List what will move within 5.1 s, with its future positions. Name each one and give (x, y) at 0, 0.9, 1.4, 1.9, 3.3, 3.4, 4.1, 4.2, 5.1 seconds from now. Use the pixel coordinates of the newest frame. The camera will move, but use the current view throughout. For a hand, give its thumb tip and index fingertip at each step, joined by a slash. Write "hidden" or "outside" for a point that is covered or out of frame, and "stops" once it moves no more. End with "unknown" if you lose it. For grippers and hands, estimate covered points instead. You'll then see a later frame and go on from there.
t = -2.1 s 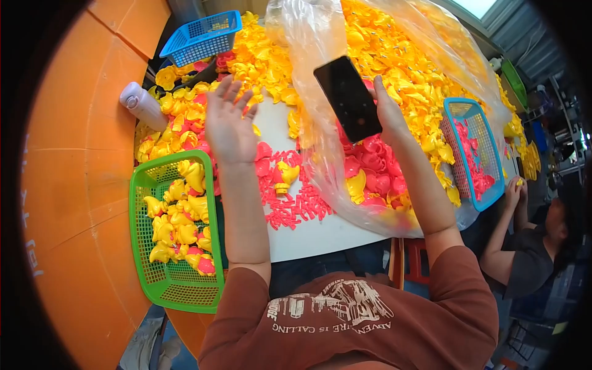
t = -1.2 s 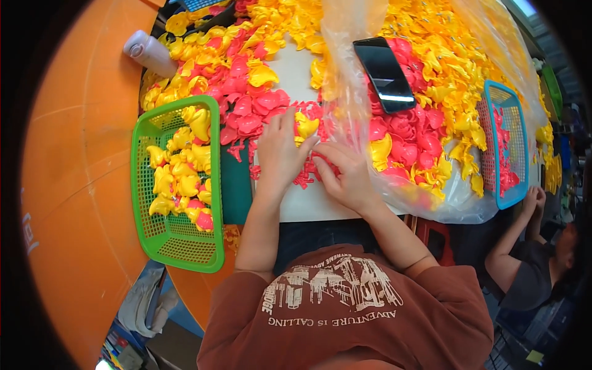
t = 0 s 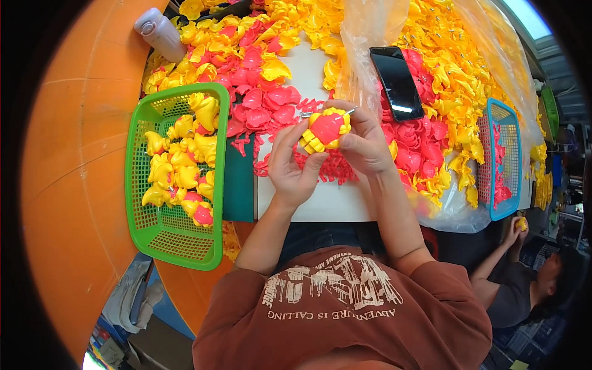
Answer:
assembled yellow and pink plastic toy: (326, 129) (329, 144) (338, 178) (339, 190) (316, 159) (317, 159) (327, 165) (328, 163) (325, 174)
left hand: (329, 154)/(304, 120) (304, 143)/(303, 113) (319, 170)/(336, 145) (335, 188)/(343, 161) (306, 166)/(298, 133) (308, 169)/(298, 133) (317, 181)/(308, 135) (313, 174)/(305, 130) (324, 177)/(316, 142)
right hand: (342, 138)/(326, 101) (334, 156)/(341, 118) (351, 173)/(331, 155) (352, 195)/(334, 178) (333, 176)/(334, 142) (330, 178)/(331, 145) (331, 192)/(341, 152) (331, 191)/(342, 152) (337, 178)/(326, 151)

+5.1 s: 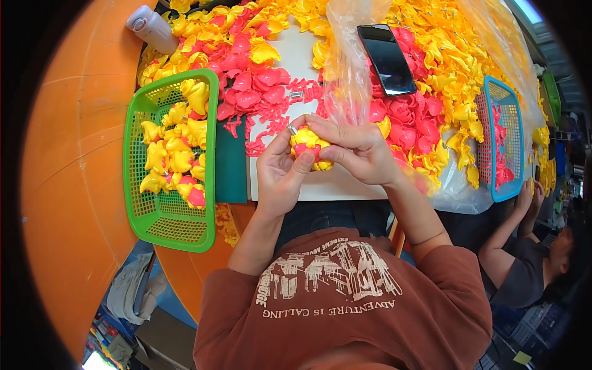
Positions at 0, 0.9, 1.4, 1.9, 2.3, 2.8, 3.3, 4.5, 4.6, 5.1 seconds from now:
assembled yellow and pink plastic toy: (311, 148) (312, 144) (316, 137) (322, 143) (322, 142) (311, 140) (317, 145) (305, 142) (304, 141) (304, 138)
left hand: (311, 151)/(304, 118) (320, 151)/(305, 115) (312, 144)/(299, 114) (317, 161)/(305, 121) (317, 160)/(306, 124) (321, 156)/(300, 115) (314, 161)/(306, 122) (298, 157)/(290, 122) (297, 155)/(289, 123) (284, 133)/(291, 112)
right hand: (325, 153)/(312, 125) (327, 152)/(316, 125) (324, 162)/(310, 114) (328, 174)/(318, 122) (329, 170)/(318, 124) (318, 159)/(313, 120) (319, 174)/(316, 123) (303, 176)/(302, 124) (305, 174)/(300, 124) (321, 144)/(300, 105)

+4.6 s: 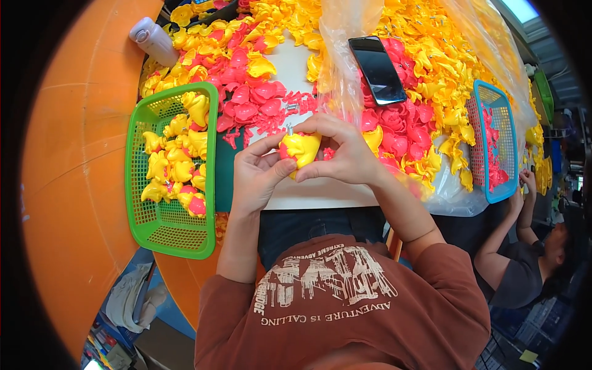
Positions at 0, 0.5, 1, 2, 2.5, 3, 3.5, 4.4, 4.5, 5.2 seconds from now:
assembled yellow and pink plastic toy: (300, 150) (300, 147) (286, 140) (273, 146) (280, 149) (286, 158) (291, 149) (302, 131) (300, 131) (283, 130)
left hand: (293, 163)/(286, 133) (280, 143)/(287, 123) (270, 140)/(275, 116) (280, 156)/(254, 125) (273, 154)/(268, 127) (284, 165)/(276, 135) (288, 155)/(285, 129) (299, 136)/(297, 114) (300, 135)/(296, 115) (276, 133)/(280, 118)
right hand: (301, 181)/(295, 134) (315, 152)/(296, 116) (303, 160)/(292, 119) (285, 167)/(285, 125) (289, 178)/(278, 121) (297, 185)/(278, 135) (300, 163)/(290, 127) (308, 146)/(304, 111) (308, 146)/(308, 111) (378, 112)/(397, 92)

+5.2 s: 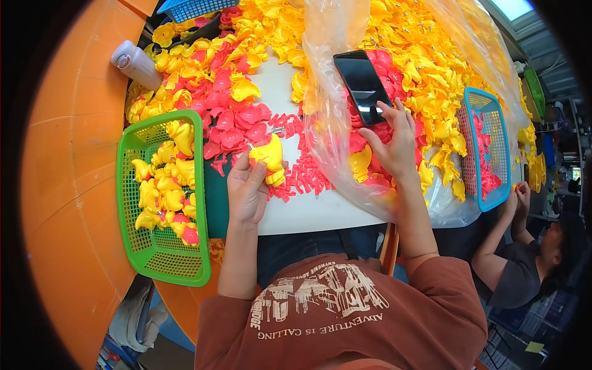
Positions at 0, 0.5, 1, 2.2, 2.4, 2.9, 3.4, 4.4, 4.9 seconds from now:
black smartphone: (364, 87) (364, 87) (363, 85) (362, 84) (359, 80) (367, 71) (447, 130) (440, 145) (440, 145)
assembled yellow and pink plastic toy: (268, 158) (255, 157) (250, 151) (247, 158) (246, 158) (248, 157) (245, 159) (273, 144) (276, 156)
left hand: (261, 162)/(265, 145) (241, 162)/(251, 144) (234, 156)/(246, 139) (228, 164)/(245, 142) (228, 164)/(244, 142) (228, 163)/(244, 143) (227, 166)/(243, 144) (276, 150)/(266, 127) (286, 162)/(267, 134)
right hand: (365, 130)/(383, 108) (366, 128)/(384, 107) (358, 123)/(394, 79) (364, 122)/(399, 87) (355, 106)/(388, 65) (363, 97)/(385, 52) (433, 135)/(471, 117) (280, 169)/(270, 125) (285, 178)/(274, 133)

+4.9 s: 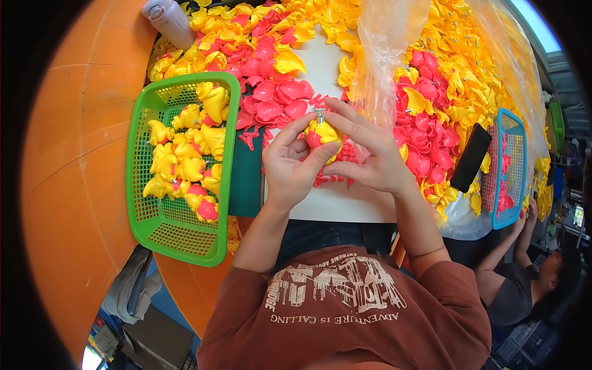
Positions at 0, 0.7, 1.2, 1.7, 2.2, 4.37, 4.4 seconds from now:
assembled yellow and pink plastic toy: (324, 138) (328, 147) (325, 151) (330, 148) (331, 148) (319, 161) (311, 158)
left hand: (334, 146)/(316, 113) (331, 154)/(326, 131) (345, 172)/(327, 133) (343, 172)/(327, 133) (332, 158)/(328, 134) (323, 180)/(306, 156) (312, 178)/(294, 157)
right hand: (329, 163)/(327, 114) (347, 172)/(337, 131) (341, 177)/(342, 136) (358, 148)/(344, 120) (356, 169)/(338, 125) (327, 134)/(317, 140) (323, 134)/(312, 136)

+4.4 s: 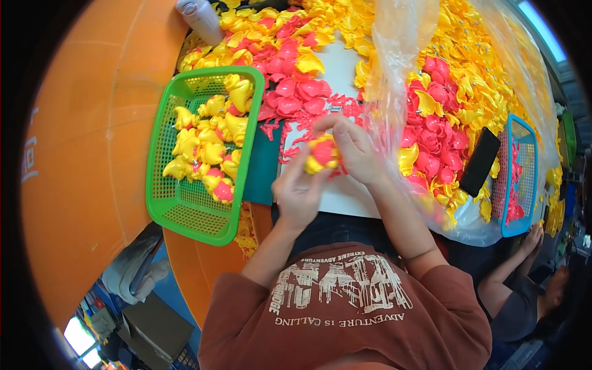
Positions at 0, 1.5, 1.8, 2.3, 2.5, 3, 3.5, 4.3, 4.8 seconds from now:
assembled yellow and pink plastic toy: (322, 154) (213, 152) stops
yellow toy half-shell with metal pin: hidden (301, 133) (312, 138) (324, 149) (323, 150) (288, 149) (304, 135) (322, 133) (321, 131)
left hand: (321, 168)/(305, 148) (299, 130)/(300, 121) (307, 132)/(311, 124) (322, 138)/(329, 132) (321, 141)/(326, 135) (285, 145)/(292, 139) (299, 128)/(307, 121) (290, 133)/(320, 118) (291, 130)/(320, 119)
right hand: (331, 126)/(322, 129) (349, 112)/(346, 103) (345, 112)/(342, 108) (338, 136)/(335, 131) (335, 140)/(331, 133) (307, 117)/(308, 106) (323, 152)/(321, 144) (336, 149)/(333, 143) (340, 150)/(332, 139)

